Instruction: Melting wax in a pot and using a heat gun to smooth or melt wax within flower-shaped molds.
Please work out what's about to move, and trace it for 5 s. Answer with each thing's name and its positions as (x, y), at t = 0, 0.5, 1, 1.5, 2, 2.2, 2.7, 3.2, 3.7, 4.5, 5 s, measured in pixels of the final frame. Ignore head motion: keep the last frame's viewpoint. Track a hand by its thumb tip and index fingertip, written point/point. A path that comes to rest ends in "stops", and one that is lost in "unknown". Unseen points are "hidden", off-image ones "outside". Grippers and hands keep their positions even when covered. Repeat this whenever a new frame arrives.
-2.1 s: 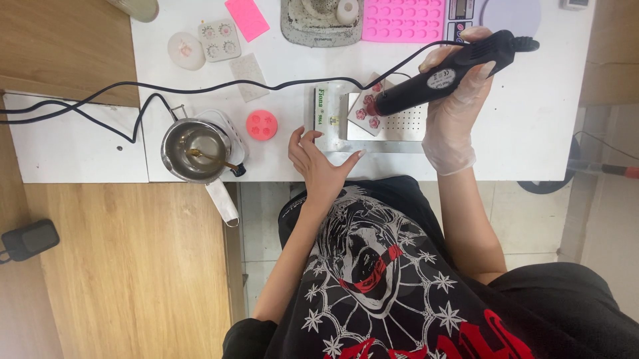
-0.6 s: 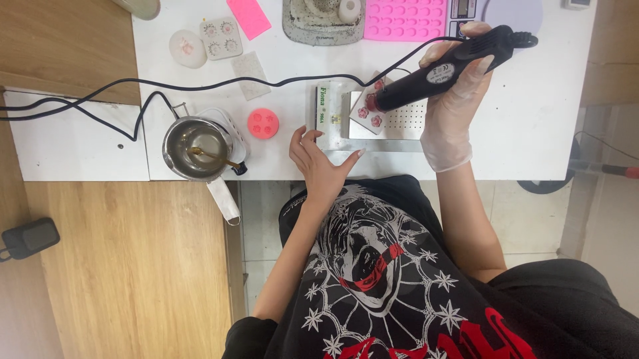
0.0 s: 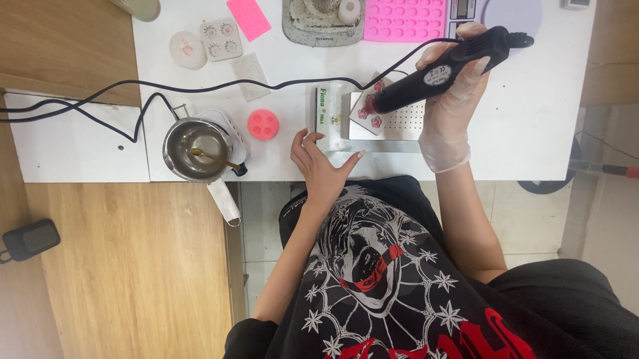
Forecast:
white mold with six pink flowers: (372, 104) (372, 104) (372, 104) (372, 104) (372, 104) (372, 104) (372, 104) (372, 104) (372, 104) (368, 102) (356, 99)
left hand: (360, 153)/(319, 135) (359, 152)/(319, 134) (359, 153)/(320, 135) (359, 154)/(321, 135) (359, 154)/(321, 135) (360, 154)/(322, 135) (360, 155)/(322, 135) (321, 102)/(320, 99) (373, 64)/(365, 71) (370, 73)/(362, 76) (340, 76)/(335, 79)

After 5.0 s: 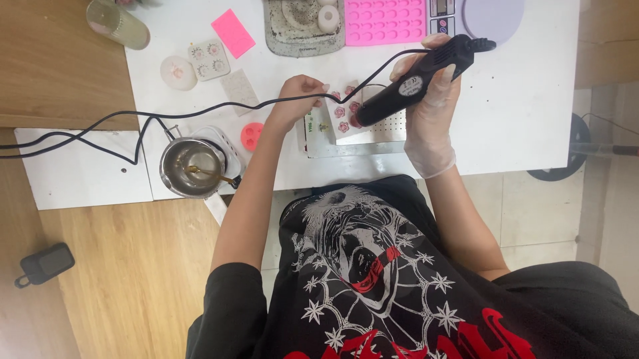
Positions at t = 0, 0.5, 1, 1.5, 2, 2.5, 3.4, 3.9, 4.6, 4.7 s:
black heat gun: (414, 83) (414, 83) (419, 76) (420, 75) (421, 72) (422, 74) stops
left hand: (329, 88)/(325, 92) (318, 110)/(321, 106) (316, 128)/(317, 120) (312, 143)/(312, 137) (308, 149)/(309, 143) stops
right hand: (450, 78)/(424, 52) (454, 73)/(425, 52) (457, 69)/(432, 43) (457, 69)/(433, 43) (458, 68)/(434, 42) (459, 70)/(434, 44) (466, 68)/(440, 42) (467, 69)/(442, 42) (466, 71)/(443, 41) (464, 73)/(441, 43)

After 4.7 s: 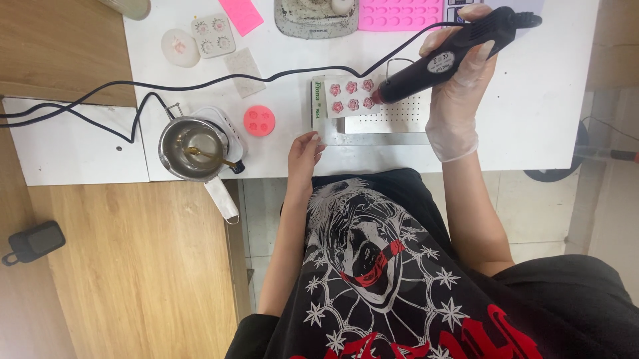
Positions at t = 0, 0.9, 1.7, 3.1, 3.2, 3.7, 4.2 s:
black heat gun: (443, 58) (435, 65) (416, 73) (417, 71) (415, 79) (411, 69) (388, 58)
left hand: (315, 139)/(315, 134) (315, 139)/(316, 134) (315, 141)/(316, 134) (304, 150)/(305, 144) (304, 150)/(305, 145) (301, 126)/(303, 120) (296, 107)/(300, 104)
right hand: (485, 57)/(460, 26) (464, 67)/(448, 29) (429, 85)/(417, 44) (432, 88)/(411, 40) (435, 89)/(413, 42) (425, 86)/(412, 41) (396, 72)/(406, 27)

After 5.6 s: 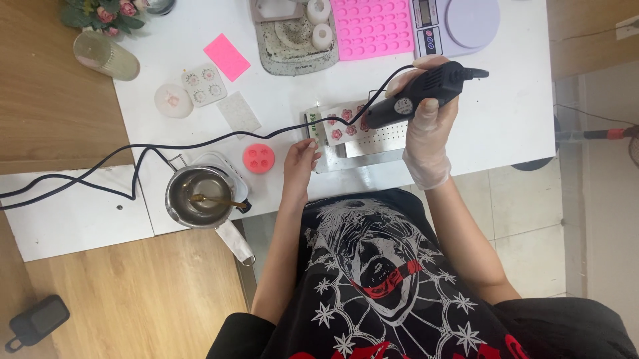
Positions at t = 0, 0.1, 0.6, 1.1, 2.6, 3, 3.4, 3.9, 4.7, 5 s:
black heat gun: (413, 98) (412, 97) (414, 97) (413, 96) (425, 70) (403, 56) (388, 65) (388, 64) (371, 76) (375, 74)
left hand: (311, 146)/(313, 141) (312, 146)/(313, 141) (310, 145)/(311, 141) (308, 146)/(308, 141) (321, 173)/(320, 167) stops
right hand: (429, 110)/(419, 64) (428, 110)/(418, 65) (430, 110)/(419, 64) (430, 110)/(418, 63) (446, 67)/(415, 36) (409, 31)/(384, 28) (390, 46)/(366, 38) (388, 43)/(367, 36) (359, 76)/(340, 62) (366, 73)/(346, 59)

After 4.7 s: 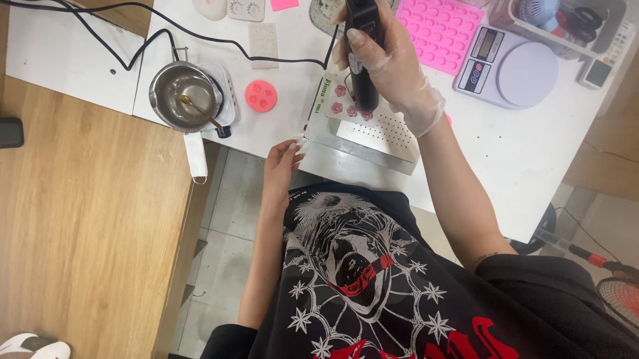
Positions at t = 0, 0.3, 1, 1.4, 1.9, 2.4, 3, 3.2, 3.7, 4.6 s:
black heat gun: (363, 50) (367, 49) (367, 52) (366, 55) (373, 52) (378, 45) (381, 44) (381, 45) (440, 62) (438, 81)
right hand: (349, 38)/(342, 23) (357, 39)/(349, 23) (353, 41)/(346, 22) (355, 41)/(347, 23) (366, 38)/(354, 25) (376, 24)/(363, 21) (383, 19)/(370, 25) (382, 26)/(367, 22) (468, 44)/(444, 31) (480, 75)/(457, 51)

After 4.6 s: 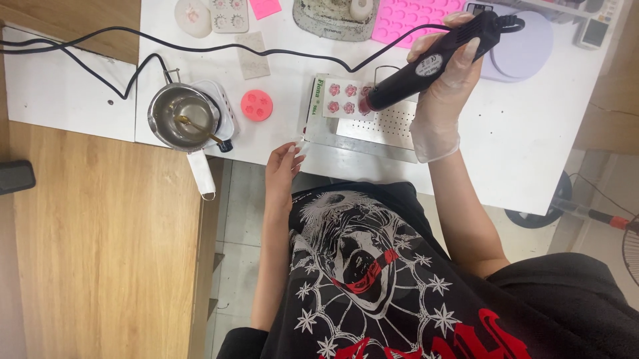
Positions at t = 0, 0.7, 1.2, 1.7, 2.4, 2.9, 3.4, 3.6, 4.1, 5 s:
black heat gun: (432, 62) (442, 83) (443, 96) (436, 109) (429, 116) (328, 179) (325, 173) (327, 172) (323, 171) (315, 51)
left hand: (290, 150)/(293, 145) (291, 148)/(294, 144) (293, 146)/(296, 141) (293, 145)/(296, 139) (294, 144)/(297, 140) (283, 153)/(286, 145) (277, 156)/(280, 150) stops
right hand: (476, 50)/(448, 28) (476, 81)/(460, 53) (477, 97)/(461, 70) (467, 114)/(457, 82) (449, 138)/(449, 92) (316, 205)/(304, 189) (315, 196)/(297, 188) (319, 194)/(298, 186) (311, 194)/(294, 186) (291, 72)/(299, 40)

